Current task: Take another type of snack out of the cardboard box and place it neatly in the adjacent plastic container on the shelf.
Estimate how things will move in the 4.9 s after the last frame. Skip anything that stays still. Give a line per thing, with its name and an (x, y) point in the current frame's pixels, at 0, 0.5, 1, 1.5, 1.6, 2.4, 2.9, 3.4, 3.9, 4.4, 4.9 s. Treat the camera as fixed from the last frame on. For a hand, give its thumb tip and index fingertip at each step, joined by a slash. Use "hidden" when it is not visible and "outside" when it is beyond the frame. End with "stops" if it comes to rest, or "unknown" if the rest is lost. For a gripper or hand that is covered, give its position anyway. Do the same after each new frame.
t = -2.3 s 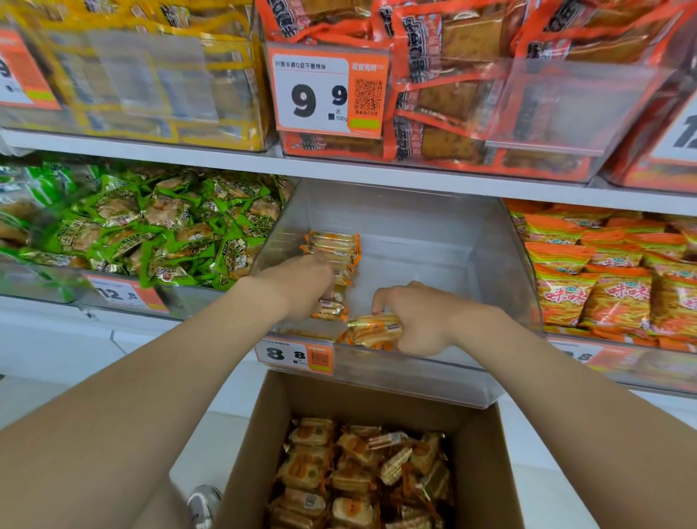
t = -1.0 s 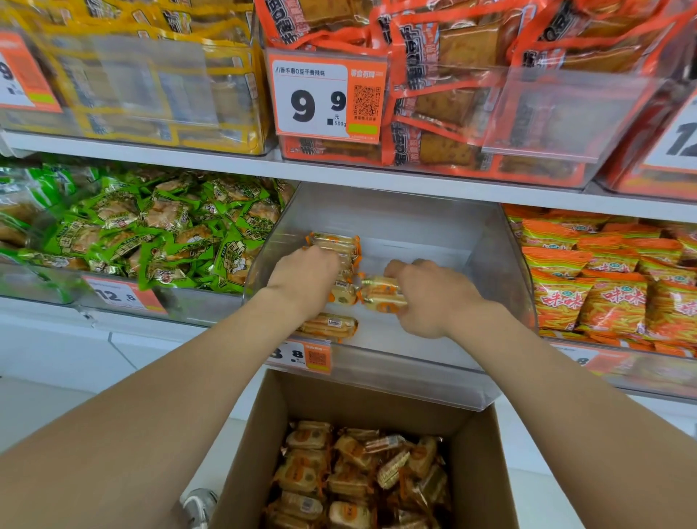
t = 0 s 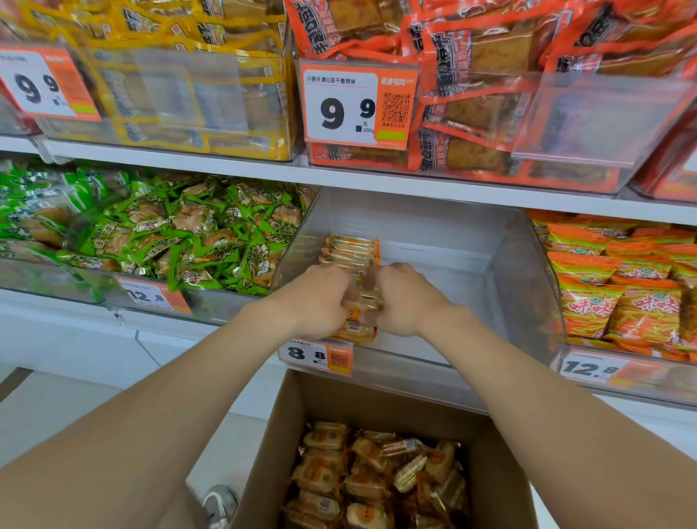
small stack of orange snack packets: (365, 299) (355, 304) (355, 311) (343, 310) stops
left hand: (339, 301)/(350, 294) (340, 303)/(344, 286) (337, 301)/(339, 307) (325, 304)/(343, 305) (323, 305)/(343, 307) (338, 312)/(336, 315) (326, 305)/(337, 306) (329, 310)/(338, 311) (353, 515)/(346, 509) (324, 513)/(328, 491) outside/(332, 506)
right hand: (359, 320)/(370, 288) (366, 334)/(363, 320) (366, 317)/(382, 329) (364, 349)/(341, 336) (362, 351)/(345, 345) (369, 340)/(387, 360) (358, 317)/(368, 307) (402, 302)/(400, 311) (414, 517)/outside outside/(410, 521) (404, 524)/outside

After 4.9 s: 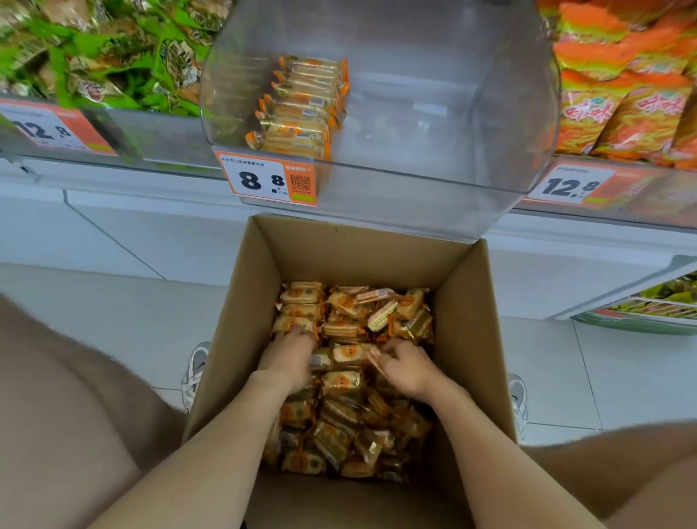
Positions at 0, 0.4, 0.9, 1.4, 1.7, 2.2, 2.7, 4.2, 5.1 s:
orange-edged snack packet: (316, 359) (340, 320) (302, 59) (328, 132) (323, 128) (322, 121) (327, 114) (326, 107) (326, 113)
orange-edged snack packet: (378, 361) (381, 308) (395, 144) (350, 182) (352, 194) (351, 203) (378, 183) (376, 189) (383, 158)
left hand: (305, 362)/(312, 344) (334, 302)/(344, 314) (281, 29)/(277, 34) (294, 138)/(314, 126) (274, 151)/(309, 128) (289, 154)/(304, 116) (288, 154)/(308, 152) (286, 152)/(298, 150) (271, 118)/(297, 132)
right hand: (376, 349)/(379, 358) (375, 312)/(368, 318) (408, 110)/(401, 101) (359, 164)/(348, 155) (359, 171)/(344, 164) (345, 174)/(338, 177) (379, 168)/(395, 166) (402, 181)/(398, 163) (356, 153)/(357, 147)

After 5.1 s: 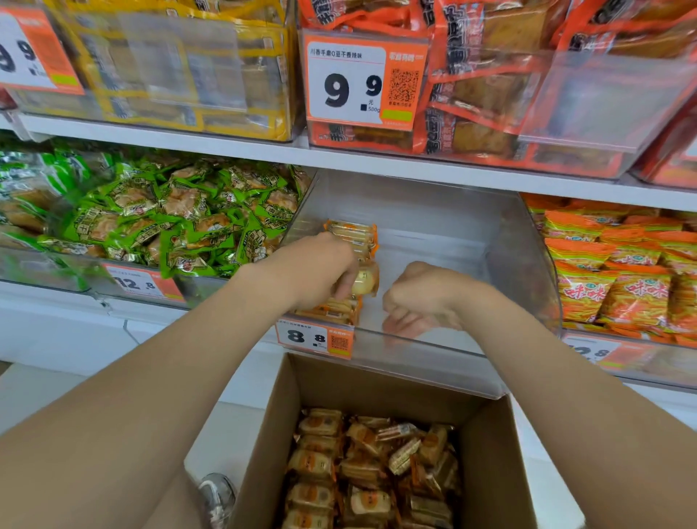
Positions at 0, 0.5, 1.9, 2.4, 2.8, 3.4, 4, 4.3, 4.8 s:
orange-edged snack packet: (404, 298) (407, 283) (392, 245) stops
pair of orange snack packets: hidden hidden hidden hidden hidden (399, 474) (395, 456) (411, 451) (434, 291)
left hand: (317, 281)/(338, 295) (386, 286)/(379, 243) (388, 279)/(388, 278) (359, 480)/(348, 480) (329, 492)/(327, 452) (335, 501)/(335, 457) (386, 506)/(393, 448) (422, 493)/(427, 416) (377, 291)/(365, 237)
right hand: (387, 312)/(386, 302) (419, 283)/(424, 279) (433, 262)/(419, 262) (428, 477)/(434, 489) (428, 489)/(448, 456) (416, 472)/(411, 464) (421, 463)/(402, 459) (436, 477)/(420, 440) (446, 302)/(435, 283)

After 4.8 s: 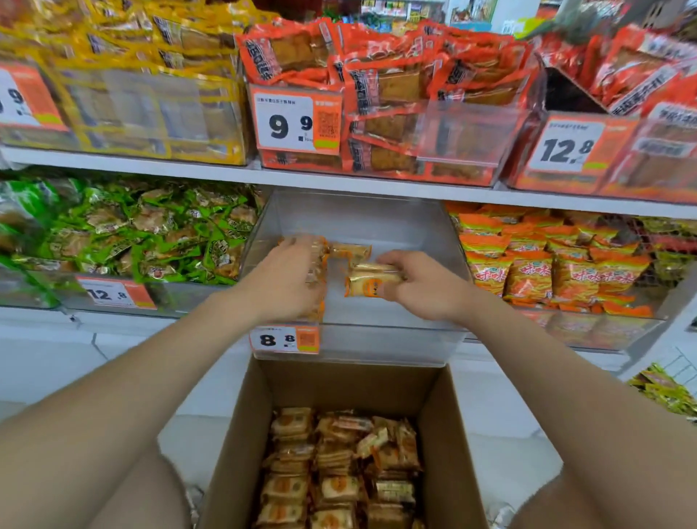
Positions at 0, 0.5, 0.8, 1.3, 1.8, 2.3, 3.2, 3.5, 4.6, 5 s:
pair of orange snack packets: (372, 281) (342, 259) stops
pair of orange snack packets: hidden hidden hidden hidden hidden hidden (328, 509) (342, 458) (351, 308) (371, 285)
left hand: (325, 284)/(314, 241) (326, 270)/(313, 244) (325, 272)/(310, 245) (329, 269)/(329, 240) (345, 284)/(337, 288) (325, 453)/(326, 457) outside/(313, 510) (340, 466)/(338, 458) (359, 321)/(342, 277) (315, 279)/(328, 257)
right hand: (380, 288)/(372, 274) (352, 272)/(354, 254) (343, 272)/(362, 250) (358, 266)/(360, 260) (366, 280)/(362, 292) (373, 442)/(377, 440) outside/(337, 489) (331, 482)/(339, 459) (361, 331)/(367, 297) (376, 297)/(379, 271)

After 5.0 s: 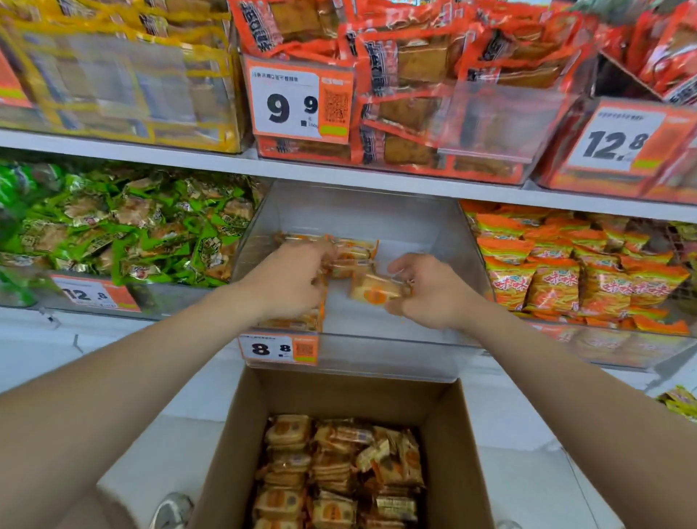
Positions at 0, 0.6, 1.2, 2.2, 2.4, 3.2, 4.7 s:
pair of orange snack packets: (378, 290) (347, 281) (350, 281) (351, 275) stops
small bunch of orange snack packets: hidden hidden hidden hidden hidden (382, 469) (407, 288)
left hand: (317, 283)/(331, 259) (337, 298)/(347, 255) (330, 287)/(338, 256) (301, 496)/(300, 506) outside outside/(333, 499) (342, 317)/(353, 257)
right hand: (384, 305)/(387, 275) (356, 289)/(360, 269) (367, 281)/(367, 265) (381, 482)/(384, 493) (391, 489)/(386, 491) (382, 487)/(396, 434) (410, 305)/(410, 271)

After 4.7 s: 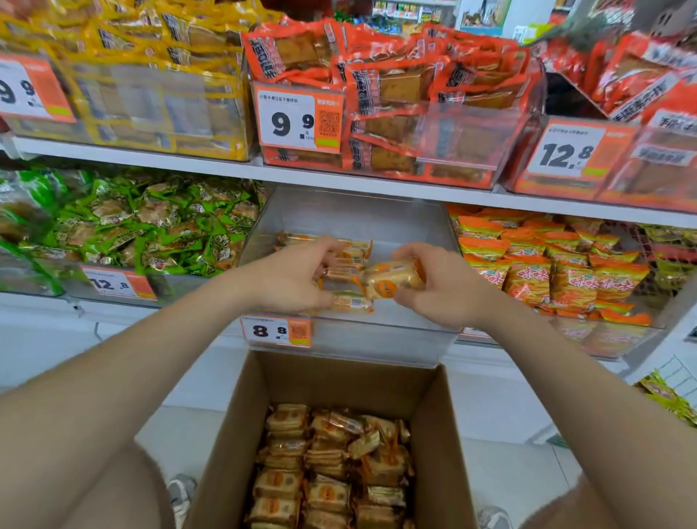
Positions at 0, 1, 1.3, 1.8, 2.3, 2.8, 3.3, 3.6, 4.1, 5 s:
small bunch of orange snack packets: (392, 279) (349, 295) (336, 293) (343, 293) stops
pair of orange snack packets: hidden hidden hidden hidden hidden hidden hidden hidden (355, 465) (341, 380)
left hand: (334, 304)/(346, 253) (331, 271)/(338, 269) (321, 266)/(330, 252) (338, 283)/(341, 269) (331, 275)/(334, 277) (340, 378)/(340, 381) (288, 452)/(286, 441) (298, 444)/(289, 414) (309, 451)/(308, 426) (341, 426)/(341, 359)
right hand: (394, 293)/(394, 264) (351, 311)/(370, 280) (344, 295)/(369, 266) (346, 294)/(372, 271) (366, 295)/(375, 284) (372, 398)/(373, 413) (378, 467)/(378, 470) (384, 479)/(384, 445) (350, 482)/(362, 453) (345, 361)/(369, 364)

